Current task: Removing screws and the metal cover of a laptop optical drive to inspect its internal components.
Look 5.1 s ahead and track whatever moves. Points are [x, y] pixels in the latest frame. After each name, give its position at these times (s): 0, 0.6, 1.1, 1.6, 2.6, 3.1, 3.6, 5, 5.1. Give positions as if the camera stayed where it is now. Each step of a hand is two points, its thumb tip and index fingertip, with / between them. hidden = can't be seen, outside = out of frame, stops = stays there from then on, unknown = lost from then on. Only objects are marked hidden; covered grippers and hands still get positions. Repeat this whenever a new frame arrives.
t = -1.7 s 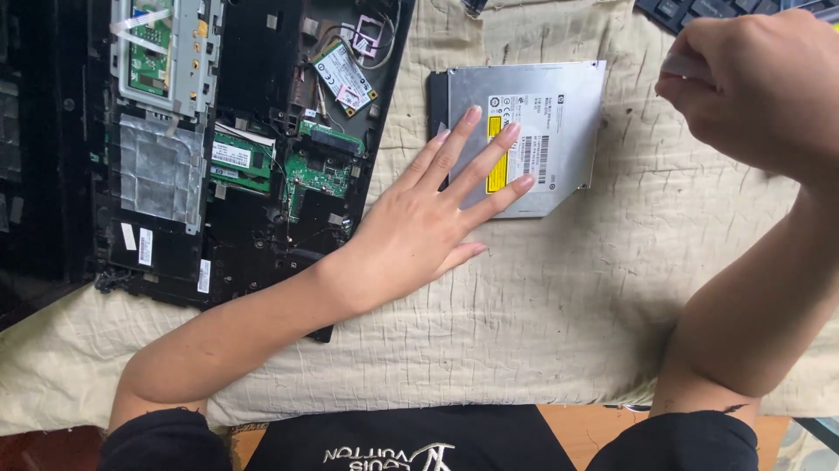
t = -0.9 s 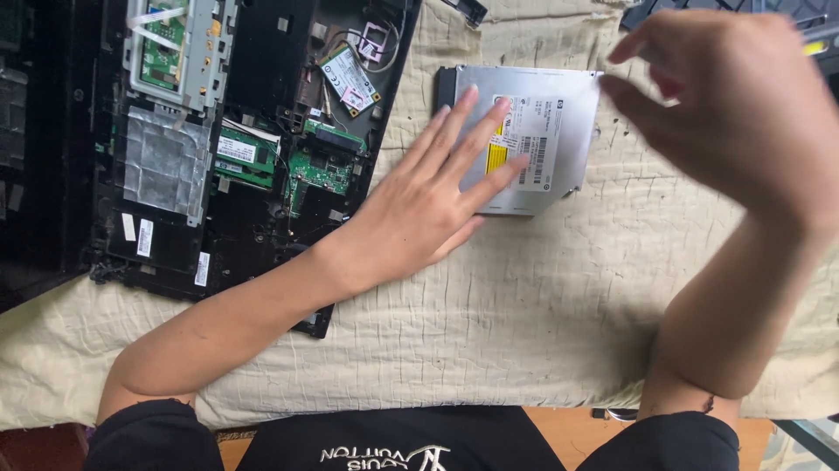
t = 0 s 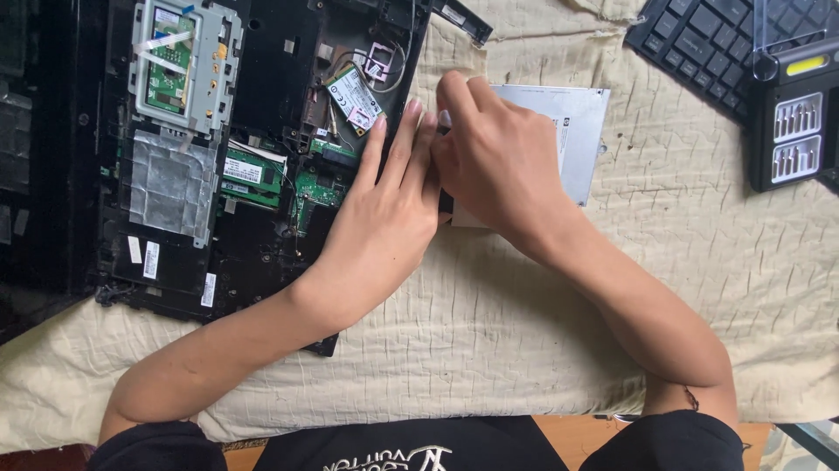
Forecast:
white precision screwdriver: [446, 119] [479, 102] [506, 88] [494, 86] [487, 80] [484, 78] [483, 82] [461, 69] [460, 68]
left hand: [421, 201]/[429, 149] [422, 194]/[431, 148] [435, 192]/[446, 122] [451, 197]/[451, 123] stops
right hand: [452, 125]/[454, 103] [446, 125]/[442, 94] [491, 117]/[503, 83] [476, 120]/[500, 84] [462, 76]/[486, 74] [485, 89]/[481, 86] [481, 89]/[481, 74] [471, 73]/[486, 69] [473, 73]/[483, 67]

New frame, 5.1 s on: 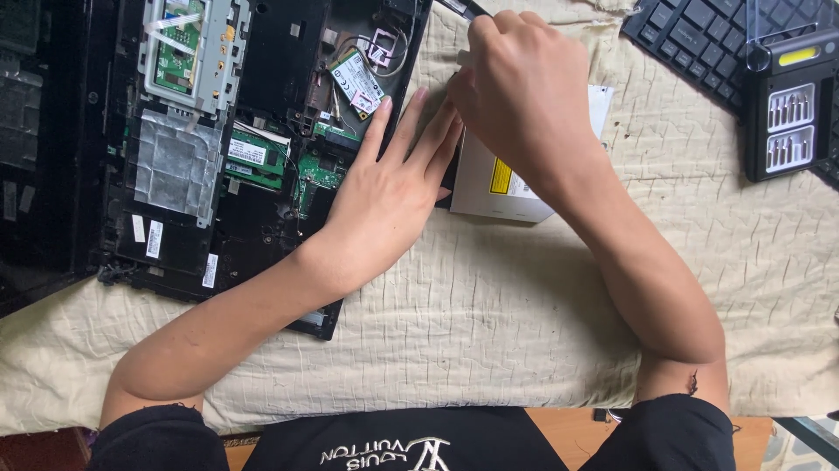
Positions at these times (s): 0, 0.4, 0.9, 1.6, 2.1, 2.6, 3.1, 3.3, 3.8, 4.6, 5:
white precision screwdriver: [465, 59] hidden hidden [529, 85] [548, 75] [592, 92] [598, 108] [595, 118] [597, 125] [618, 174] [629, 200]
silver metal drive cover with label: [506, 173] [506, 173] [506, 173] [506, 173] [506, 173] [506, 173] [547, 146] [539, 153] [531, 165] [521, 177] [523, 178]
black optical drive body: [448, 178] [448, 178] [448, 178] [448, 178] [448, 178] [448, 178] [453, 173] [449, 176] [481, 97] [483, 108] [479, 108]
left hand: [450, 186]/[453, 109] [448, 187]/[452, 113] [449, 188]/[454, 112] [450, 188]/[457, 114] [448, 186]/[461, 114] [447, 184]/[463, 110] [448, 186]/[468, 112] [444, 183]/[468, 114] [483, 259]/[466, 119] [495, 260]/[469, 120] [472, 275]/[523, 144]
right hand: [478, 64]/[488, 59] [478, 67]/[489, 68] [476, 68]/[494, 59] [503, 79]/[524, 84] [521, 90]/[534, 72] [566, 98]/[578, 81] [552, 144]/[613, 113] [546, 157]/[613, 121] [535, 163]/[618, 130] [531, 155]/[583, 153] [594, 190]/[595, 177]

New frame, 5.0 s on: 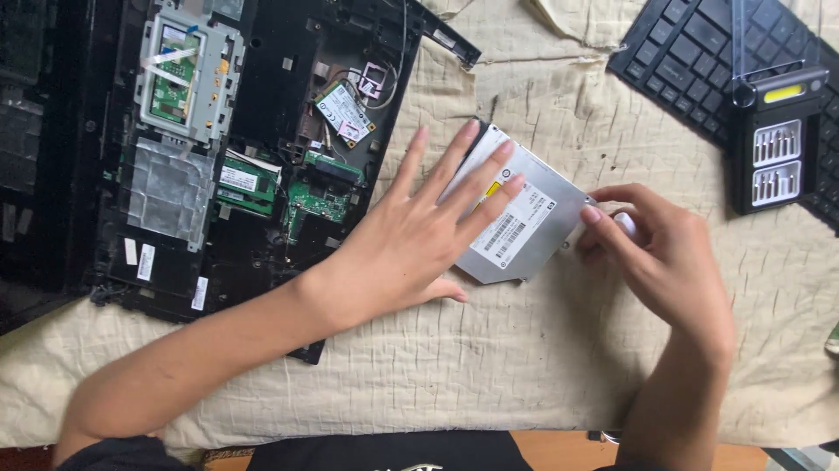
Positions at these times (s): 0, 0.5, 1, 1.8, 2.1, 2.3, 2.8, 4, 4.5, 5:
white precision screwdriver: [625, 225] [649, 214] [634, 219] [623, 212] [626, 208] [620, 207] [620, 204] [608, 200] stops
silver metal drive cover with label: [514, 209] [533, 200] [536, 193] [537, 204] [546, 203] [549, 211] [485, 288] [264, 109] [221, 92] [225, 105]
black optical drive body: [477, 132] [465, 119] [456, 114] [564, 138] [576, 137] [562, 141] [517, 168] [500, 176] stops
left hand: [469, 295]/[518, 170] [487, 266]/[583, 157] [492, 245]/[564, 151] [510, 253]/[538, 179] [504, 245]/[546, 184] [506, 232]/[547, 197] [507, 381]/[500, 253] [208, 107]/[216, 66] [190, 103]/[110, 69] [348, 146]/[320, 71]
right hand: [590, 214]/[592, 200] [610, 204]/[604, 171] [603, 195]/[582, 206] [597, 194]/[577, 197] [600, 191]/[579, 195] [596, 196]/[586, 216] [589, 185]/[570, 203] [578, 178]/[561, 197] stops

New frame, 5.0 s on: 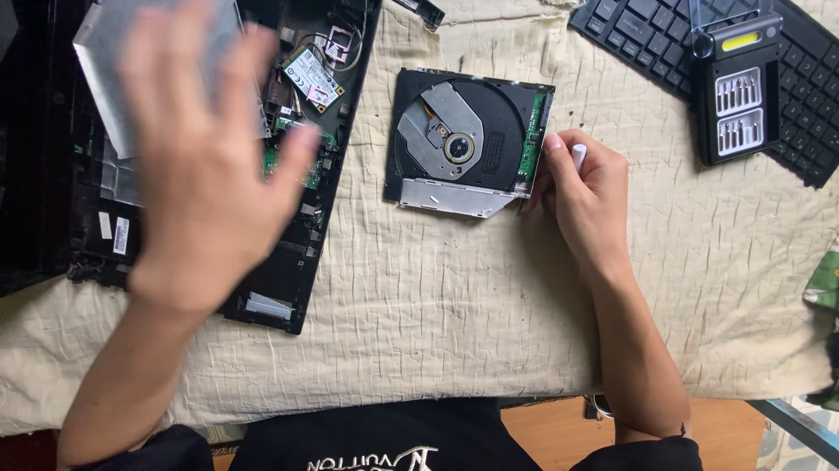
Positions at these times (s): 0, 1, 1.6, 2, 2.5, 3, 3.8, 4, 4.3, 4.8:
white precision screwdriver: [578, 157] [595, 154] [596, 159] [598, 158] [596, 161] [606, 158] [645, 145] [618, 91] [614, 75] [620, 74]
left hand: [306, 117]/[263, 33] [383, 181]/[406, 116] [479, 235]/[490, 161] [473, 235]/[489, 169] [469, 228]/[484, 167] stops
right hand: [550, 138]/[531, 159] [565, 138]/[550, 159] [561, 142]/[553, 156] [557, 145]/[555, 155] [548, 162]/[559, 155] [567, 142]/[559, 154] [600, 146]/[623, 137] [584, 86]/[600, 84] [595, 67]/[604, 69] [601, 65]/[616, 73]

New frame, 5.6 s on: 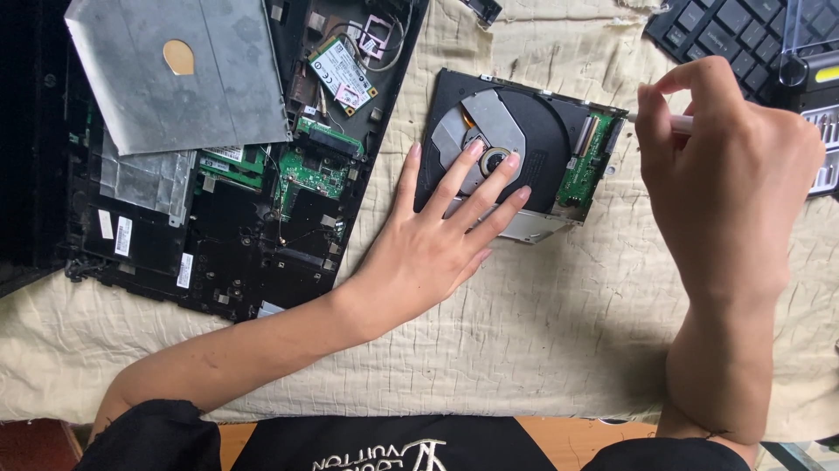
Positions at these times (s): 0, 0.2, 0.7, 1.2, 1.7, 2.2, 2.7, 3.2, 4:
white precision screwdriver: [680, 124] [669, 125] [696, 120] [689, 120] [636, 116] [673, 115] [680, 123] [679, 123] [663, 125]
left hand: [492, 249]/[522, 185] [492, 248]/[522, 184] [490, 251]/[522, 187] [490, 252]/[522, 187] [491, 250]/[522, 186] [489, 250]/[521, 186] [489, 245]/[521, 186] [488, 247]/[520, 186] [463, 237]/[520, 185]
right hand: [660, 77]/[674, 95] [673, 79]/[672, 87] [677, 83]/[692, 54] [670, 77]/[681, 54] [645, 57]/[666, 90] [647, 101]/[664, 66] [648, 100]/[661, 106] [649, 99]/[664, 109] [643, 101]/[657, 117]

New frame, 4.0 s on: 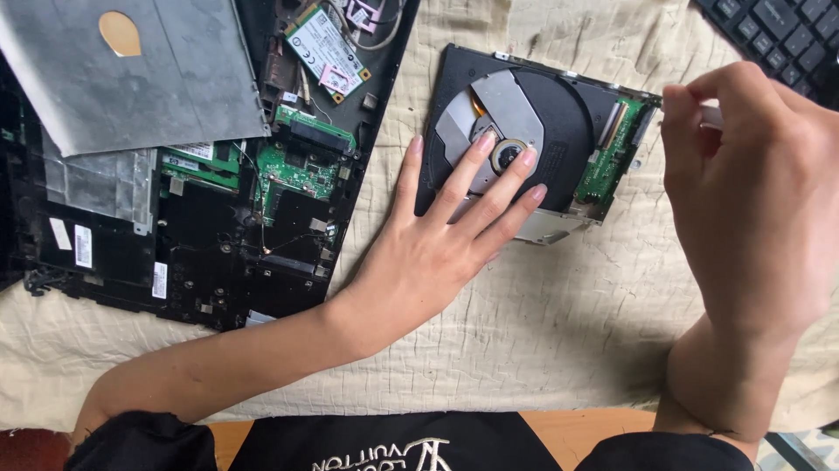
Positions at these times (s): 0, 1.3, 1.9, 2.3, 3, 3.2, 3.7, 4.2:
white precision screwdriver: [711, 116] [713, 108] [726, 105] [741, 111] [735, 112] [715, 112] [716, 102] [708, 101]
left hand: [471, 235]/[538, 182] [468, 234]/[535, 179] [461, 230]/[532, 177] [467, 232]/[531, 177] [462, 226]/[531, 174] [460, 228]/[533, 176] [488, 238]/[535, 180] [483, 237]/[532, 178]
right hand: [689, 85]/[705, 107] [668, 72]/[691, 23] [671, 92]/[700, 52] [711, 61]/[707, 54] [705, 57]/[715, 46] [695, 60]/[704, 54] [680, 75]/[703, 27] [674, 96]/[694, 36]

